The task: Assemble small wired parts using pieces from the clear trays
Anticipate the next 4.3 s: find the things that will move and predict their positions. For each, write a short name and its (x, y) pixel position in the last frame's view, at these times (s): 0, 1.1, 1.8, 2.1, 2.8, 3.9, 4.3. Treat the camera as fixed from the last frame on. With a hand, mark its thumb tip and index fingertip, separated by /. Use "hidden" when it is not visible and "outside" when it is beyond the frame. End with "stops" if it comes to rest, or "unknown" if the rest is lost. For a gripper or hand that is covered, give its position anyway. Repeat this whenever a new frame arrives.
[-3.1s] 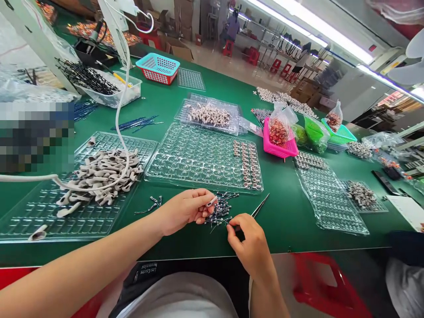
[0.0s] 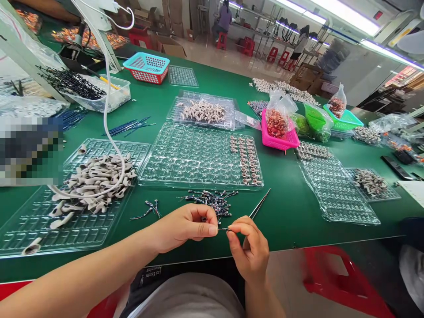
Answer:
white plastic earphone shell: hidden (207, 206) (215, 213) (216, 214) (217, 216) (218, 223) (220, 224)
thin dark wired component: (223, 229) (230, 220) (228, 218) (226, 218) (227, 218) (222, 224) hidden
left hand: (220, 231)/(210, 233) (213, 209)/(215, 203) (221, 207)/(214, 214) (222, 209)/(214, 216) (222, 212)/(215, 216) (220, 218)/(215, 223) (222, 222)/(217, 227)
right hand: (232, 234)/(230, 231) (237, 228)/(237, 227) (236, 227)/(235, 226) (234, 228)/(233, 227) (233, 226)/(231, 226) (227, 229)/(225, 227) (224, 231)/(221, 226)

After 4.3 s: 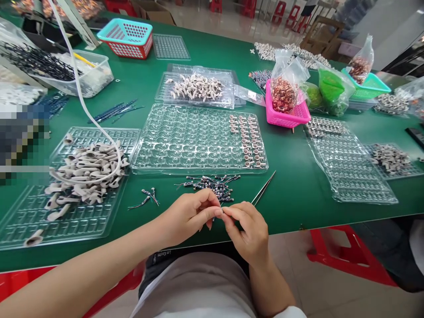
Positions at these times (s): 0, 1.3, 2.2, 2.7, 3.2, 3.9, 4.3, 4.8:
white plastic earphone shell: (221, 210) (224, 213) (215, 209) (35, 197) hidden hidden hidden hidden
left hand: (222, 208)/(218, 214) (222, 215)/(224, 215) (212, 213)/(213, 207) (76, 189)/(73, 177) (230, 136)/(228, 135) (237, 131)/(235, 135) (207, 185)/(212, 190) (211, 187)/(214, 194)
right hand: (226, 217)/(222, 212) (231, 218)/(229, 214) (227, 220)/(228, 207) (229, 219)/(225, 212) (231, 218)/(227, 214) (237, 218)/(231, 214) (222, 218)/(224, 221) (227, 215)/(225, 219)

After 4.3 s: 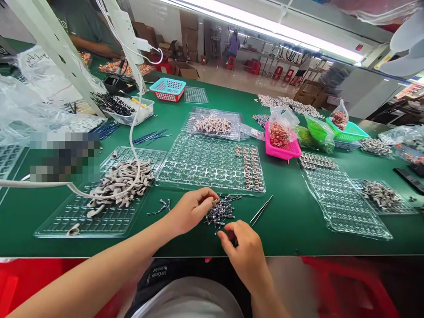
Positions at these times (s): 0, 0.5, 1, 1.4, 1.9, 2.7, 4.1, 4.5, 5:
thin dark wired component: hidden (218, 227) (225, 220) (224, 227) (225, 225) (228, 226) (233, 216) stops
left hand: (215, 199)/(218, 204) (218, 201)/(219, 208) (222, 210)/(223, 212) (224, 223)/(219, 231) (225, 221)/(217, 227) (225, 226)/(218, 227) (227, 211)/(221, 212) (226, 219)/(227, 216) (225, 216)/(225, 219)
right hand: (224, 231)/(225, 234) (228, 230)/(226, 234) (232, 227)/(230, 227) (228, 234)/(226, 230) (230, 231)/(229, 227) (235, 232)/(234, 229) (239, 228)/(239, 224) stops

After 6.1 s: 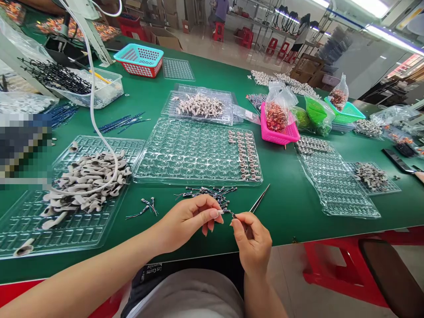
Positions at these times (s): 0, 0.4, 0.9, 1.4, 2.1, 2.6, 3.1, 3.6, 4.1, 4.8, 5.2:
white plastic earphone shell: (219, 213) (219, 211) (220, 211) (220, 211) (218, 219) (221, 218) (223, 221) (224, 222) stops
thin dark wired component: (229, 212) (229, 211) (230, 212) (228, 214) (223, 219) hidden hidden hidden hidden hidden hidden
left hand: (220, 210)/(219, 215) (220, 209)/(219, 214) (220, 209)/(219, 215) (219, 209)/(220, 215) (217, 214)/(219, 217) (217, 217)/(219, 221) (218, 221)/(222, 221) (218, 222)/(223, 223) (219, 224)/(223, 224) (220, 224)/(223, 226) (219, 222)/(226, 223)
right hand: (236, 223)/(234, 221) (235, 223)/(234, 221) (236, 221)/(234, 220) (233, 223)/(232, 221) (227, 224)/(224, 224) (226, 225)/(224, 220) (227, 226)/(228, 223) (230, 229)/(228, 224) stops

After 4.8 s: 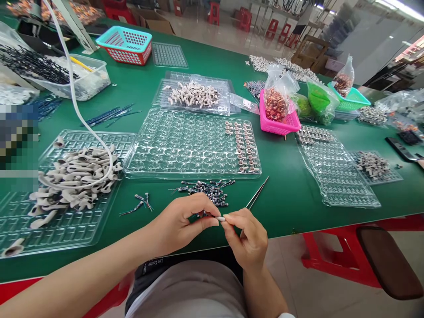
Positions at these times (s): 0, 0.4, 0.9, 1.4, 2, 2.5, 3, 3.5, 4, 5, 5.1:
white plastic earphone shell: (221, 219) (221, 219) (222, 221) (222, 222) (223, 221) (196, 205) (6, 178) hidden hidden hidden hidden
left hand: (216, 219)/(220, 221) (215, 217)/(223, 218) (216, 219)/(224, 220) (216, 219)/(223, 223) (217, 221)/(222, 223) (193, 208)/(195, 202) (15, 185)/(22, 176) (16, 254)/(20, 251) (29, 198)/(21, 203) (233, 132)/(231, 128) (233, 132)/(230, 127)
right hand: (226, 224)/(224, 220) (228, 226)/(226, 221) (228, 225)/(224, 223) (228, 225)/(224, 224) (228, 224)/(225, 222) (227, 219)/(228, 210) (225, 223)/(224, 213) (221, 225)/(218, 220) (221, 225)/(215, 226) (225, 216)/(220, 217) (226, 216)/(220, 217)

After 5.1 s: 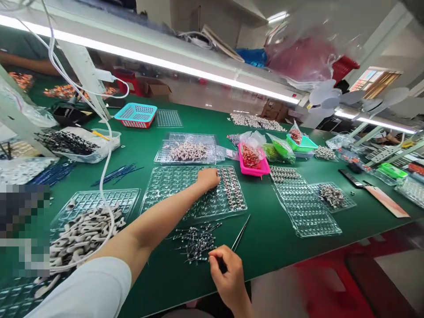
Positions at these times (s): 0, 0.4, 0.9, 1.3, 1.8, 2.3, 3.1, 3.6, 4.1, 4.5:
white plastic earphone shell: (217, 176) (213, 171) (106, 267) (86, 312) (144, 268) (213, 225) (206, 226) (208, 224) (207, 235) (208, 233)
small bunch of dark wires: hidden hidden (136, 257) (132, 256) (181, 241) (220, 229) (223, 239) hidden hidden hidden
left hand: (219, 178)/(216, 174) (218, 175)/(215, 177) (101, 270)/(105, 257) outside/(88, 302) (135, 271)/(146, 261) (213, 226)/(216, 227) (209, 226)/(211, 226) (208, 225)/(211, 228) (212, 236)/(208, 239) (212, 232)/(206, 232)
right hand: (214, 258)/(210, 260) (219, 256)/(215, 256) (137, 269)/(139, 259) (136, 263)/(136, 258) (160, 274)/(158, 269) (223, 233)/(220, 231) (227, 233)/(223, 238) (232, 239)/(228, 241) (218, 244)/(214, 240) (218, 243)/(216, 236)

